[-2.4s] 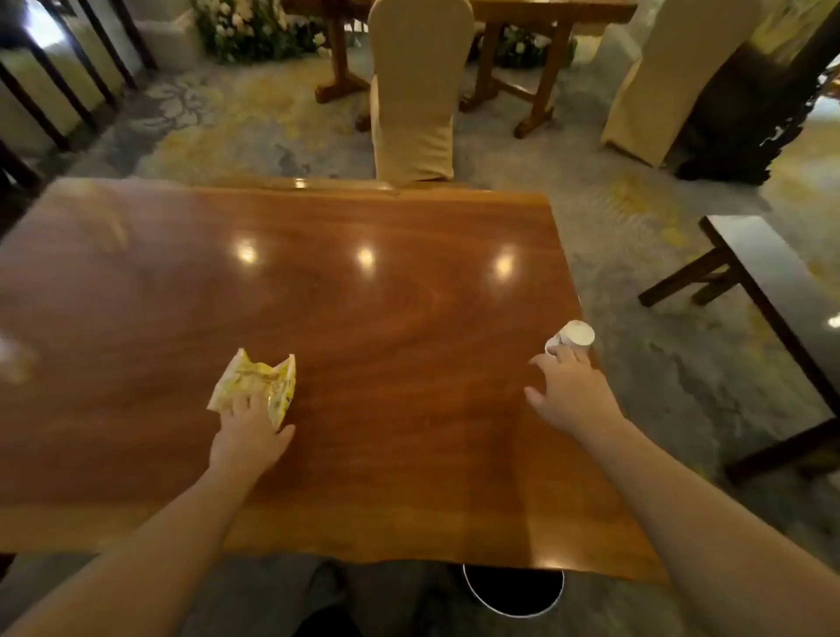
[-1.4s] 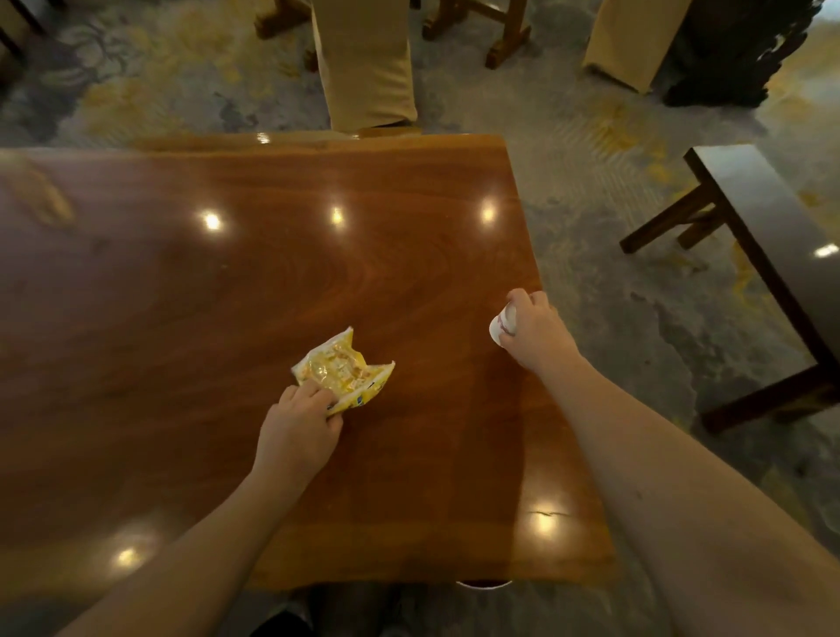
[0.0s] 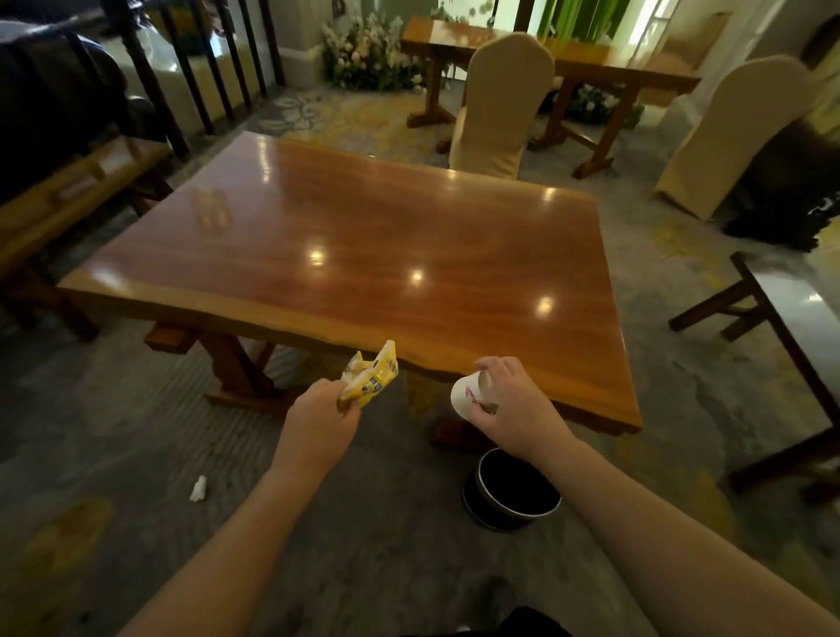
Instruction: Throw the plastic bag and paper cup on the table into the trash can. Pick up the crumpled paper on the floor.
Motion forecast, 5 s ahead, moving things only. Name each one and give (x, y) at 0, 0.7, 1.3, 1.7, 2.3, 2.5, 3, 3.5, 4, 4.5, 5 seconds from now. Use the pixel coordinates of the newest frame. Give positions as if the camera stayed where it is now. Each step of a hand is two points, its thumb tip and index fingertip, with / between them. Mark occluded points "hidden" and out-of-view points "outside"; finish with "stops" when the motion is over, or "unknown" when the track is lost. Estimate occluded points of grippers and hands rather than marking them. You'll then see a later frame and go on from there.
yellow plastic snack bag: (369, 376) (605, 460) (548, 480) (530, 475) (523, 487) (523, 487) hidden hidden hidden hidden hidden
white paper cup: (472, 395) (674, 480) (596, 495) (556, 483) (547, 494) hidden hidden hidden hidden hidden hidden
left hand: (354, 400)/(350, 409) (583, 476)/(582, 486) (540, 488)/(532, 485) (524, 481)/(519, 474) (510, 487)/(501, 478) (489, 494)/(478, 487) (346, 584)/(333, 584) outside (91, 524)/(87, 530) (150, 472)/(150, 478) (204, 489)/(198, 483)
right hand: (467, 405)/(473, 363) (663, 491)/(666, 451) (593, 499)/(597, 478) (553, 487)/(559, 468) (546, 489)/(545, 479) (529, 491)/(529, 485) (413, 534)/(409, 519) (246, 601)/(243, 579) (172, 479)/(177, 472) (204, 437)/(208, 435) (234, 483)/(229, 467)

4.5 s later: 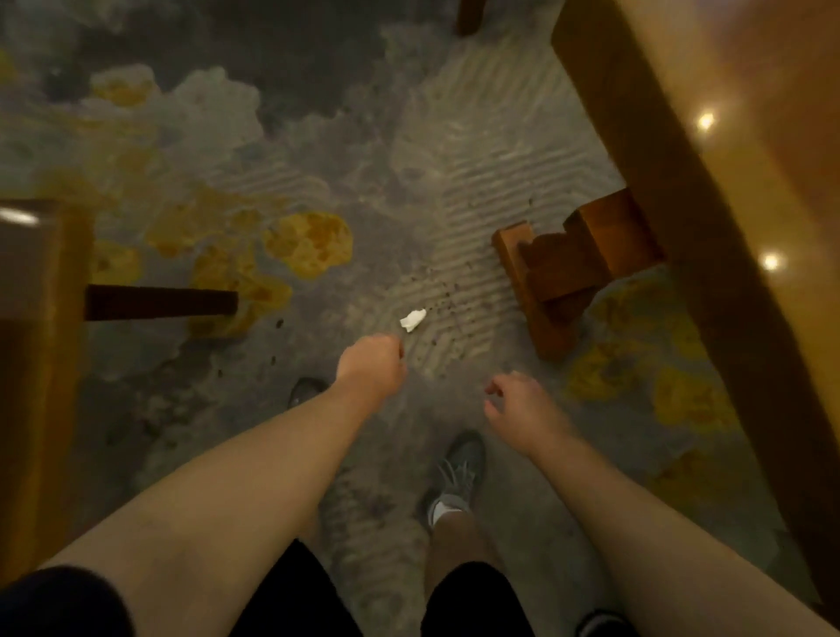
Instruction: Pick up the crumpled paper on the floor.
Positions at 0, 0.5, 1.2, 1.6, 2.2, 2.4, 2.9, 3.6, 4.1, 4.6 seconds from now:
crumpled white paper: (413, 319) (413, 319) (376, 316) (295, 225) outside outside outside outside outside outside
left hand: (404, 360)/(398, 356) (418, 329)/(419, 315) (374, 322)/(372, 326) (295, 235)/(291, 240) outside outside outside outside outside outside
right hand: (486, 400)/(488, 392) (442, 361)/(452, 336) (450, 364)/(454, 343) (364, 264)/(374, 252) outside outside outside outside outside outside

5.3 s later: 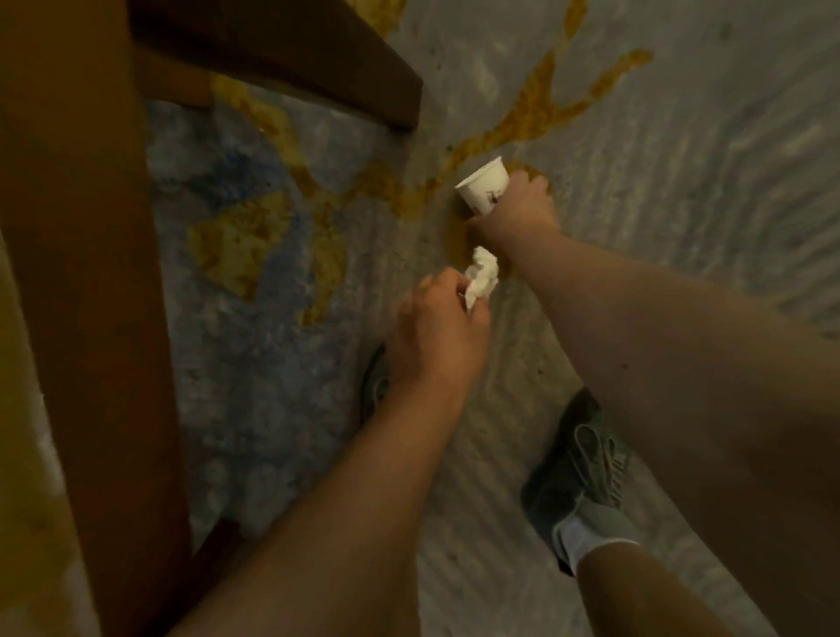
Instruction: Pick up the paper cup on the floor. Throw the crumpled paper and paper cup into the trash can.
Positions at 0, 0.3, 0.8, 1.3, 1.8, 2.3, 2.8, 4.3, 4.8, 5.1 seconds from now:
white paper cup: (486, 187) (512, 243) hidden hidden hidden hidden hidden hidden hidden hidden
right hand: (469, 222)/(511, 186) (507, 280)/(535, 240) unknown

